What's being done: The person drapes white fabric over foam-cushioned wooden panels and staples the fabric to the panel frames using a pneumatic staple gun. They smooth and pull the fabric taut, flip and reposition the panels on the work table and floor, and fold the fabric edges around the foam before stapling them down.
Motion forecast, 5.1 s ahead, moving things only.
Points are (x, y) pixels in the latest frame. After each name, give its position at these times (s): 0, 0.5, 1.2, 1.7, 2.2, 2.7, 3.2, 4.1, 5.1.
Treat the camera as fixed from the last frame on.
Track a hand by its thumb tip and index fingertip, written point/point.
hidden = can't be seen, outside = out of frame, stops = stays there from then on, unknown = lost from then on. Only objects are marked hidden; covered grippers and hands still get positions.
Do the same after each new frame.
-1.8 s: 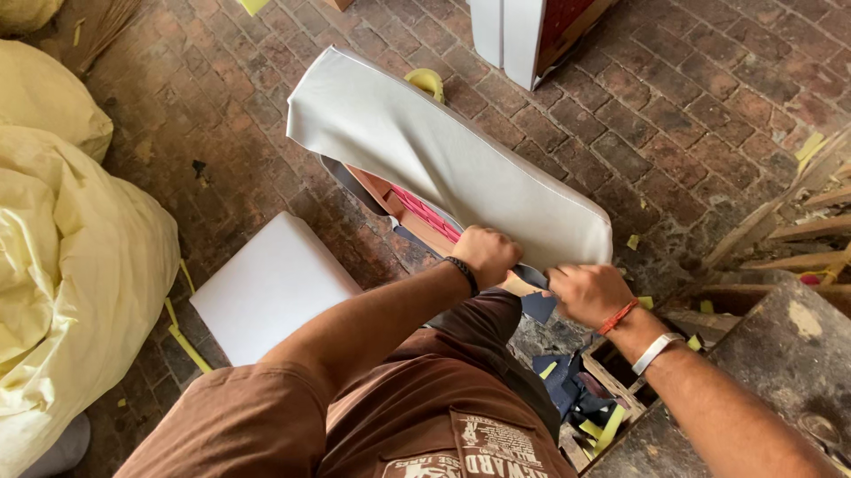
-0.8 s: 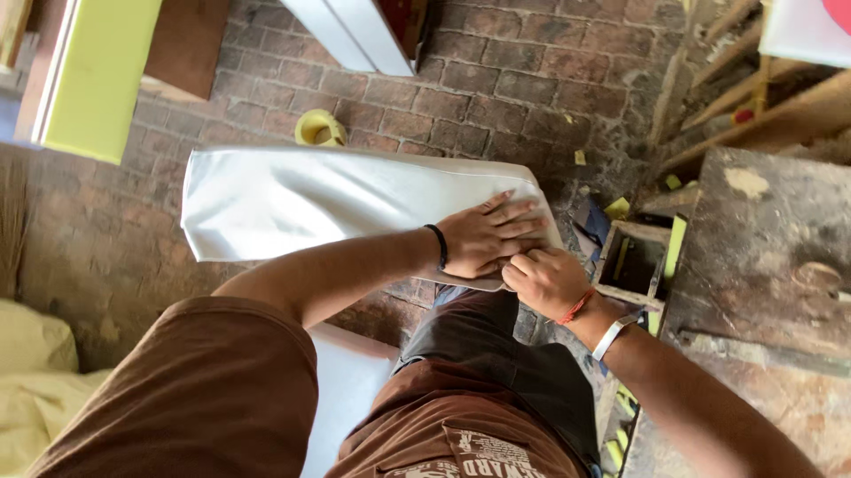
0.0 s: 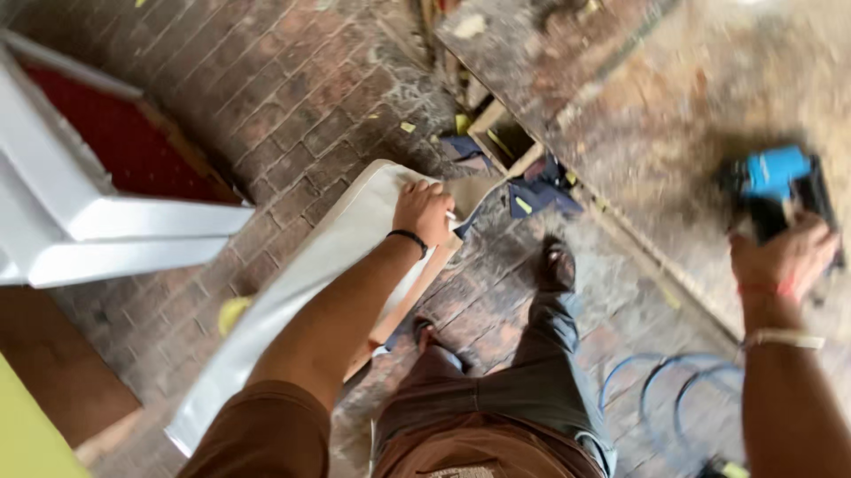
wooden panel with white fabric cover and red webbing: (326, 285) (329, 284) (345, 288) (345, 288) (352, 299) (373, 305) (373, 305) (373, 305) (363, 287)
blue pneumatic staple gun: (778, 190) (643, 239) (471, 300) (478, 301) (526, 327) (574, 359) (592, 432) (492, 421) (348, 267)
left hand: (442, 219)/(444, 215) (452, 211)/(448, 199) (444, 215)/(443, 201) (442, 212)/(441, 200) (454, 211)/(453, 206) (507, 316)/(523, 265) (499, 402)/(514, 336) (437, 311)/(471, 337) (391, 350)/(358, 292)
right hand: (739, 236)/(802, 216) (609, 246)/(643, 258) (452, 296)/(445, 281) (454, 294)/(448, 283) (507, 315)/(496, 296) (551, 322)/(539, 290) (592, 332)/(582, 303) (523, 326)/(494, 299) (397, 250)/(364, 229)

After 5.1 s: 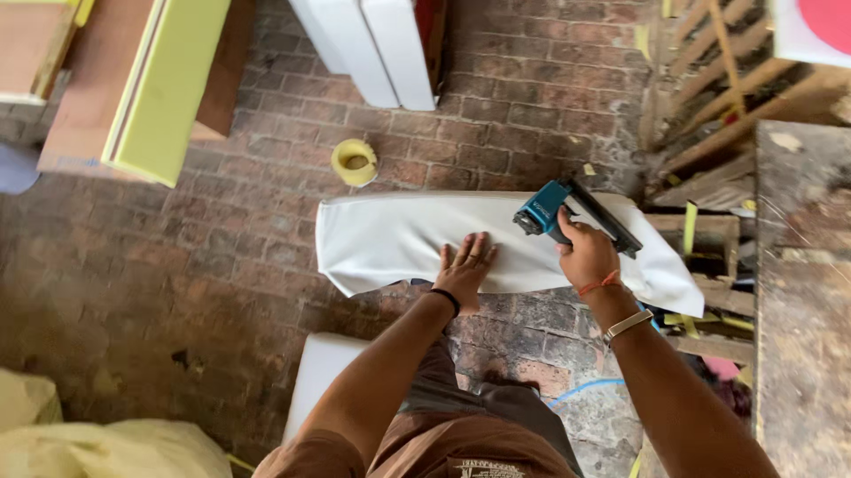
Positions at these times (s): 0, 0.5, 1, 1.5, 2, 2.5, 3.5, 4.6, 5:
wooden panel with white fabric cover and red webbing: (499, 243) (505, 222) (505, 199) (506, 204) (511, 205) (512, 209) (510, 217) (501, 196) (515, 187)
blue pneumatic staple gun: (569, 219) (560, 181) (558, 153) (544, 153) (544, 153) (544, 153) (544, 153) (549, 142) (511, 181)
left hand: (469, 299)/(497, 243) (481, 277)/(502, 224) (388, 236)/(417, 182) (425, 237)/(425, 185) (428, 212)/(434, 209) (429, 218)/(438, 215) (451, 229)/(477, 199) (443, 194)/(473, 173) (442, 197)/(472, 171)
right hand: (557, 247)/(556, 211) (560, 215)/(561, 177) (538, 193)/(562, 147) (484, 210)/(504, 168) (474, 218)/(461, 208) (459, 223)/(464, 218) (453, 243)/(456, 243) (544, 197)/(589, 129) (538, 226)/(561, 199)

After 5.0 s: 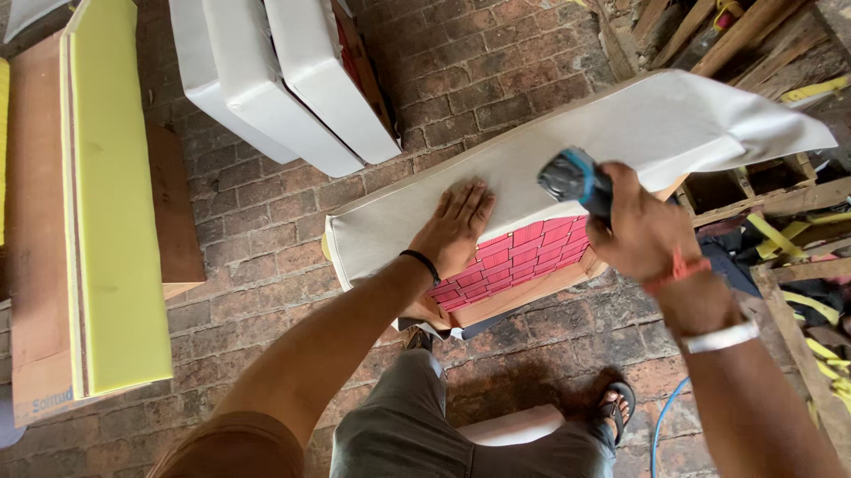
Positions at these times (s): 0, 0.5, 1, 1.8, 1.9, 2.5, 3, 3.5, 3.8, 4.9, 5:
wooden panel with white fabric cover and red webbing: (545, 186) (542, 184) (547, 183) (585, 263) (588, 262) (576, 277) (569, 283) (572, 260) (569, 255) (552, 217) (553, 217)
blue pneumatic staple gun: (585, 186) (492, 292) (493, 286) (724, 165) (730, 167) (740, 175) (740, 175) (740, 175) (740, 175) (752, 267) (704, 275)
left hand: (469, 236)/(491, 192) (455, 231)/(476, 183) (442, 240)/(475, 192) (549, 325)/(569, 237) (550, 331)/(567, 243) (569, 299)/(561, 223) (584, 208)/(592, 189) (614, 294)/(624, 243) (620, 281)/(658, 242) (559, 219)/(605, 189) (555, 212)/(603, 184)
right hand: (604, 218)/(618, 176) (511, 284)/(501, 289) (504, 283)/(484, 275) (663, 205)/(681, 159) (667, 211)/(685, 170) (670, 268)/(654, 244) (640, 261)/(621, 250) (642, 253)/(621, 239) (639, 232)/(614, 208) (738, 273)/(701, 253) (706, 275)/(676, 255)

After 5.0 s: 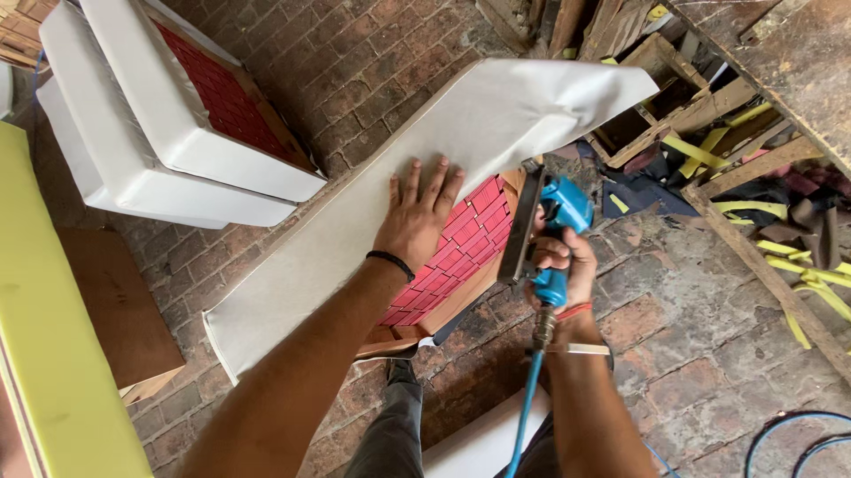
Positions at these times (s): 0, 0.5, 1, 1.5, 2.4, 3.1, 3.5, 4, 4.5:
wooden panel with white fabric cover and red webbing: (423, 212) (426, 206) (426, 197) (425, 181) (416, 204) (414, 206) (399, 209) (390, 214) (383, 222)
blue pneumatic staple gun: (548, 232) (502, 226) (452, 269) (405, 298) (371, 181) stops
left hand: (426, 206)/(457, 166) (431, 211)/(450, 170) (380, 266)/(388, 204) (359, 261)/(369, 210) (347, 310)/(327, 249) (322, 372)/(277, 292) (313, 342)/(281, 298) (317, 337)/(287, 301) (310, 329)/(298, 307)
right hand: (570, 225)/(541, 213) (523, 221)/(501, 213) (476, 258)/(452, 256) (429, 281)/(392, 288) (383, 216)/(352, 186) (375, 222)/(346, 191) (316, 336)/(290, 326) (305, 329)/(304, 326) (324, 339)/(321, 342)

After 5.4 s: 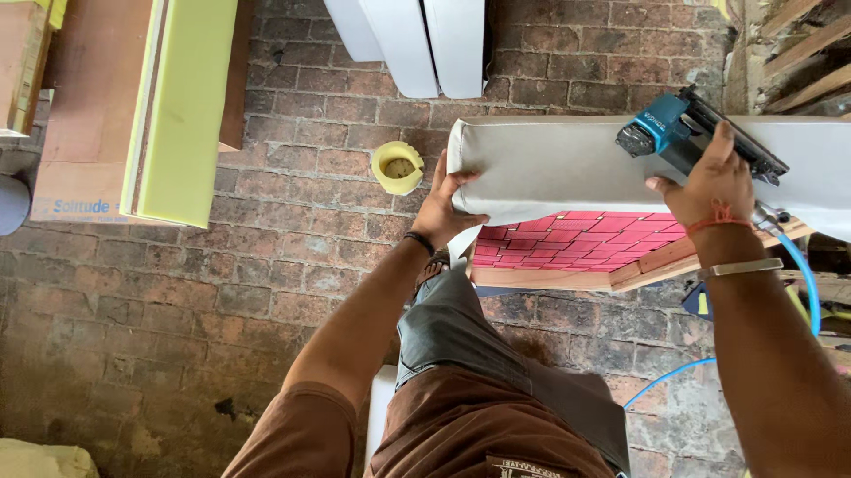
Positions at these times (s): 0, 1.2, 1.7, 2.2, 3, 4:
wooden panel with white fabric cover and red webbing: (638, 186) (619, 181) (614, 174) (615, 186) (621, 171) (609, 172)
blue pneumatic staple gun: (691, 139) (486, 255) (512, 242) (509, 259) (505, 244) (481, 250)
left hand: (486, 223)/(476, 175) (480, 215)/(465, 171) (479, 205)/(456, 159) (472, 224)/(448, 166) (491, 184)/(520, 152) (451, 210)/(485, 158)
right hand: (652, 181)/(731, 119) (489, 277)/(491, 245) (513, 245)/(496, 230) (521, 264)/(506, 263) (530, 237)/(521, 255) (496, 248)/(484, 237)

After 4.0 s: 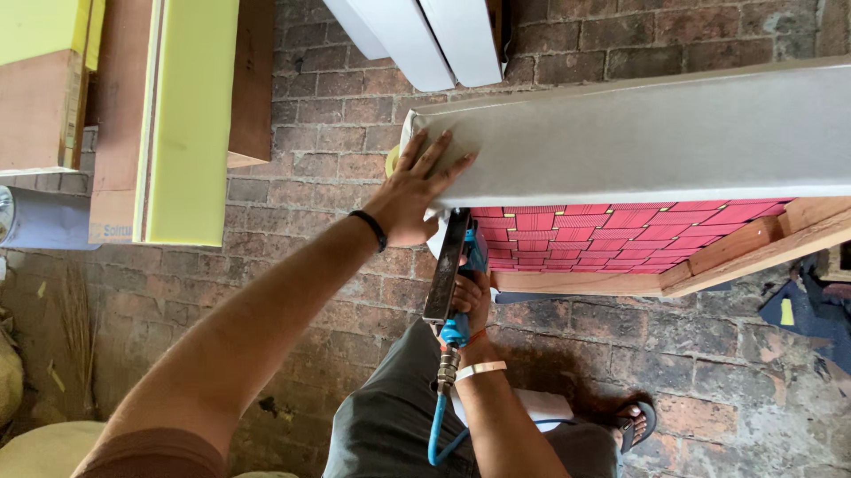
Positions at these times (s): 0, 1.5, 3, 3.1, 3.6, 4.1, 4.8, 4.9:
wooden panel with white fabric cover and red webbing: (625, 166) (658, 351) (713, 246) (705, 228) (702, 203) (808, 186) (781, 172) (767, 163)
blue pneumatic staple gun: (456, 272) outside hidden hidden hidden hidden hidden hidden
left hand: (434, 222)/(469, 160) (765, 376)/(786, 310) (507, 230)/(463, 171) (502, 219)/(461, 164) (485, 184)/(434, 175) (560, 163)/(496, 140) (557, 180)/(533, 162) (474, 226)/(474, 232)
right hand: (485, 266)/(466, 255) outside (684, 221)/(748, 163) (635, 224)/(687, 169) (620, 216)/(671, 152) (723, 192)/(723, 187) (704, 172)/(665, 166) (701, 170)/(665, 160)

